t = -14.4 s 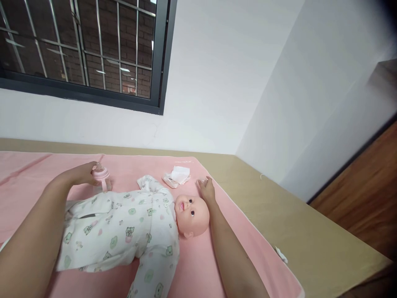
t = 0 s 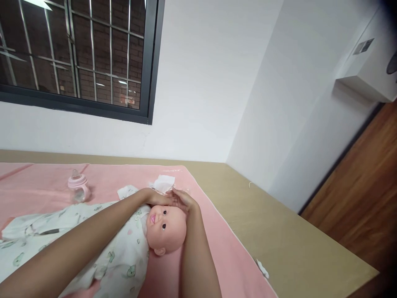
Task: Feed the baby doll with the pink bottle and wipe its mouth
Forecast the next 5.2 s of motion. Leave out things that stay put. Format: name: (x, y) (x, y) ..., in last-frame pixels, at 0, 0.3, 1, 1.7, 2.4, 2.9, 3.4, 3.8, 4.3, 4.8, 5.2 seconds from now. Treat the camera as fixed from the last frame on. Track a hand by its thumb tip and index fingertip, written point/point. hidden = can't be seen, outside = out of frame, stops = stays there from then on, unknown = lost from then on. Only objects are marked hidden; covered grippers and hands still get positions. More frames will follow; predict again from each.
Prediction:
white tissue: (164, 183) (164, 183) (163, 183) (142, 194) (134, 207) (127, 224) (136, 232) (135, 232) (136, 228) (140, 222) (142, 218)
left hand: (178, 207)/(175, 212) (173, 205)/(168, 212) (138, 202)/(145, 197) (143, 187)/(147, 163) (136, 203)/(133, 205) (138, 208)/(130, 211) (148, 218)/(146, 222) (144, 217)/(137, 214) (143, 213)/(146, 216) (145, 208)/(153, 207) (148, 203)/(154, 203)
right hand: (172, 186)/(168, 193) (173, 188)/(171, 189) (170, 184)/(172, 188) (151, 189)/(155, 187) (146, 187)/(144, 185) (163, 183)/(161, 184) (163, 193)/(163, 195) stops

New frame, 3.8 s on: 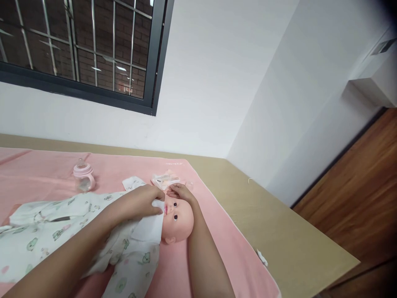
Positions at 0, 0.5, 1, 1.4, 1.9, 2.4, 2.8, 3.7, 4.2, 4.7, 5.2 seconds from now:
white tissue: (150, 223) (149, 219) (151, 213) (153, 209) (155, 217) (158, 209) (155, 225) (151, 222) (153, 217) (154, 211) (155, 218)
left hand: (158, 209)/(151, 206) (156, 204)/(158, 208) (157, 200)/(164, 199) (159, 196)/(164, 196) (163, 207)/(168, 207) (162, 199)/(168, 198) (160, 215)/(159, 215) (156, 206)/(159, 208) (158, 202)/(165, 204) (159, 196)/(166, 196) (162, 204)/(169, 207)

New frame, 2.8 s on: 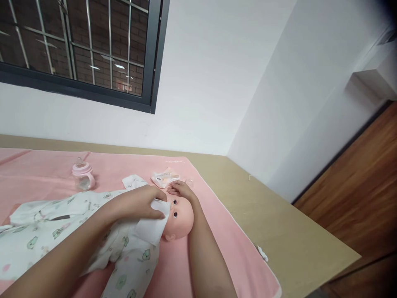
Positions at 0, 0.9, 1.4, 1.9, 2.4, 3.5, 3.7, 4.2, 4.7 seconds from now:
white tissue: (154, 223) (150, 220) (152, 214) (154, 208) (154, 215) (146, 176) (146, 178) (154, 177) (181, 185)
left hand: (159, 213)/(158, 212) (155, 204)/(158, 206) (158, 199)/(164, 201) (158, 194)/(165, 194) (162, 201)/(168, 204) (146, 174)/(156, 174) (146, 173)/(154, 172) (138, 161)/(141, 154) (75, 149)/(68, 140)
right hand: (172, 184)/(171, 185) (171, 184)/(171, 185) (172, 184)/(171, 185) (172, 183)/(171, 185) (172, 183)/(171, 184) (152, 186)/(150, 162) (148, 185)/(148, 161) (170, 168)/(163, 160) (188, 178)/(183, 178)

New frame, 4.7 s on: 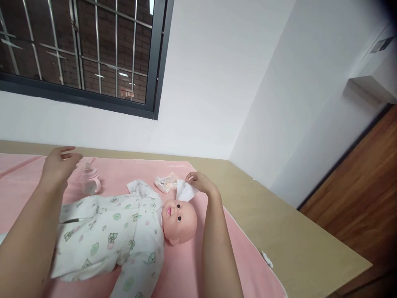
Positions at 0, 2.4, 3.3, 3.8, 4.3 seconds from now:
pink baby bottle: (91, 180) (89, 171) (149, 172) (169, 169) (199, 182)
white tissue: (185, 190) (167, 180) stops
clear bottle cap: hidden (197, 183) (160, 159) (180, 154) (202, 173)
left hand: (85, 156)/(78, 147) (97, 170)/(90, 164) (151, 179)/(149, 155) (158, 175)/(147, 147) (196, 228)/(200, 232)
right hand: (191, 182)/(185, 182) (193, 181)/(199, 178) (153, 167)/(160, 149) (169, 165)/(182, 143) (199, 179)/(206, 166)

